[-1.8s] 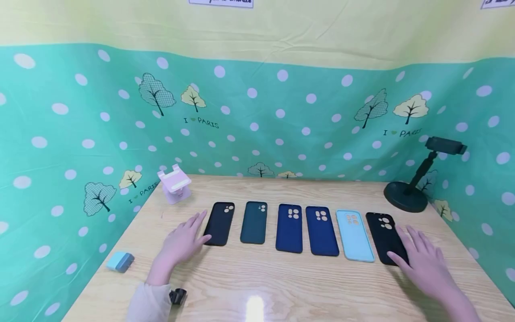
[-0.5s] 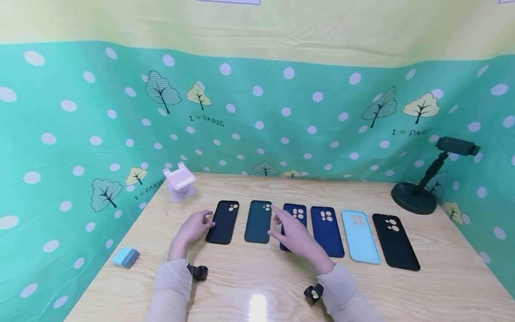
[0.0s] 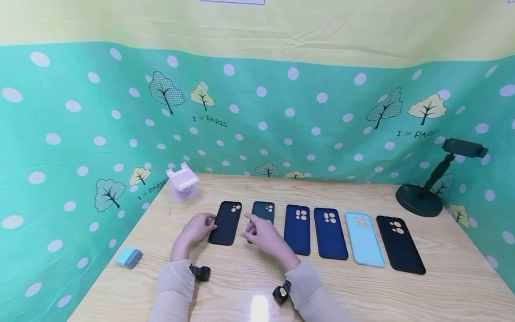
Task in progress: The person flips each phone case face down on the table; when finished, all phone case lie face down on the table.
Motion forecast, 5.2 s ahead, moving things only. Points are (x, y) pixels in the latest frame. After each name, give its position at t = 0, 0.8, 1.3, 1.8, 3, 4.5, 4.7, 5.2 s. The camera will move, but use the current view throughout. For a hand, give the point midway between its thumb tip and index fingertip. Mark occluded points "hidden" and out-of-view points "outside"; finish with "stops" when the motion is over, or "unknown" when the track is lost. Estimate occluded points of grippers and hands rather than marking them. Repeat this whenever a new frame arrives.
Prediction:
left hand: (212, 224) (212, 224) (211, 222) (208, 218) (207, 212) (219, 216) (221, 218) (222, 221)
right hand: (240, 225) (231, 230) (230, 231) (227, 231) (221, 227) (221, 218) (222, 218) (227, 219)

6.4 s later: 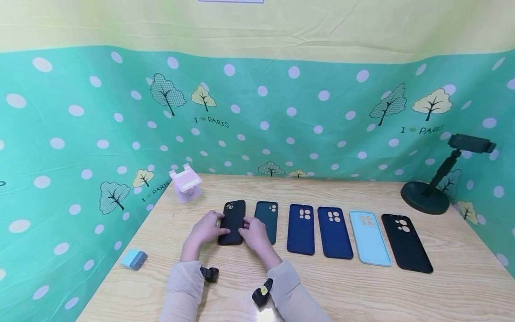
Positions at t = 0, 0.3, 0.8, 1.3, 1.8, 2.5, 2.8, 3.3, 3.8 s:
left hand: (222, 225) (223, 226) (224, 224) (244, 219) (255, 221) (252, 227) (252, 226) (249, 219) (244, 218)
right hand: (238, 224) (238, 225) (248, 219) (266, 213) (269, 216) stops

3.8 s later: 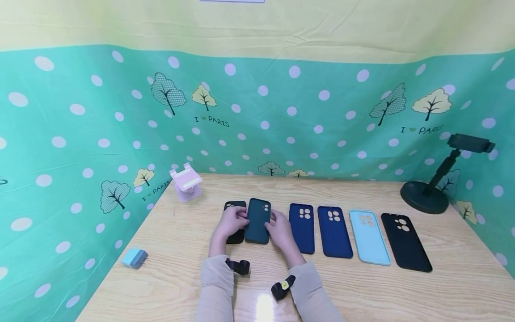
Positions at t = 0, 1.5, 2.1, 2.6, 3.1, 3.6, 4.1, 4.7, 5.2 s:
left hand: (245, 217) (242, 211) (242, 208) (245, 208) (250, 213) (252, 216) (252, 218) (251, 217) (256, 214)
right hand: (266, 216) (256, 220) (253, 220) (255, 216) (255, 213) (259, 213) (264, 216) (267, 219) (278, 212)

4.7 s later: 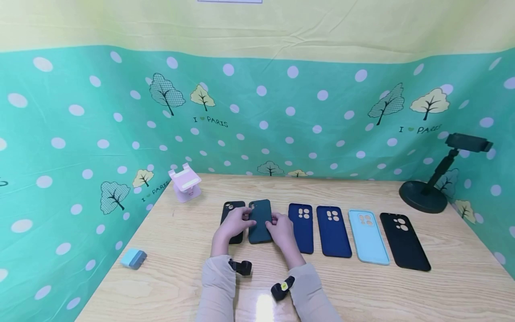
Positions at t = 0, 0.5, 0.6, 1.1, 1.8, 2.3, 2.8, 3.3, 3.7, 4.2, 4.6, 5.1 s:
navy blue phone case: (300, 228) (300, 228) (300, 228) (300, 228) (297, 226) (296, 226) (289, 224) (283, 222) (280, 221) (278, 219) (280, 219) (284, 218)
left hand: (251, 217) (255, 214) (259, 214) (281, 220) (285, 224) (283, 223) (277, 219) (272, 215) (270, 213) (271, 209) (274, 209) (279, 212)
right hand: (266, 219) (277, 212) (284, 210) (309, 214) (307, 219) (306, 220) (297, 220) (289, 221) (286, 219) (284, 217) (285, 214) (283, 209)

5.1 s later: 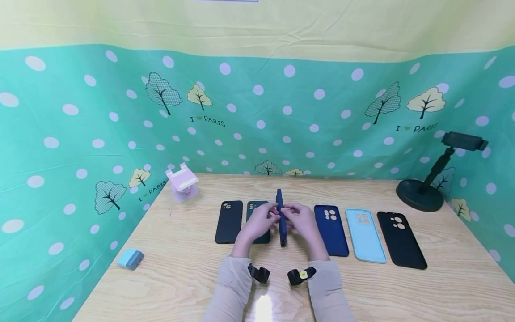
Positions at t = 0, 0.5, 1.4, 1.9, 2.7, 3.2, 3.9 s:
left hand: (277, 211) (281, 218) (277, 219) (279, 217) (315, 227) (316, 228) (310, 221)
right hand: (280, 208) (288, 209) (295, 220) (299, 216) (340, 217) (339, 220) (337, 221)

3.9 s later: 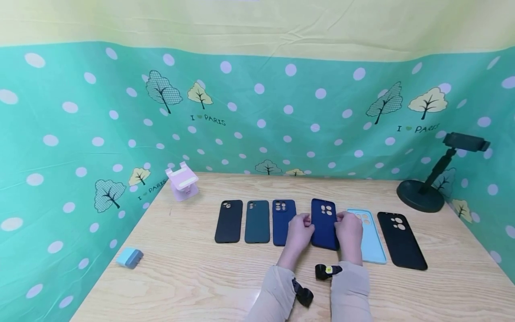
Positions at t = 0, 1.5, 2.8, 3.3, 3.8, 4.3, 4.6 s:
navy blue phone case: (324, 224) (310, 220) (309, 218) (310, 219) (315, 219) (319, 222) (315, 224)
left hand: (310, 221) (302, 211) (303, 212) (305, 214) (308, 219) stops
right hand: (337, 221) (316, 218) (313, 211) (309, 209) (317, 211) (329, 219) (325, 224)

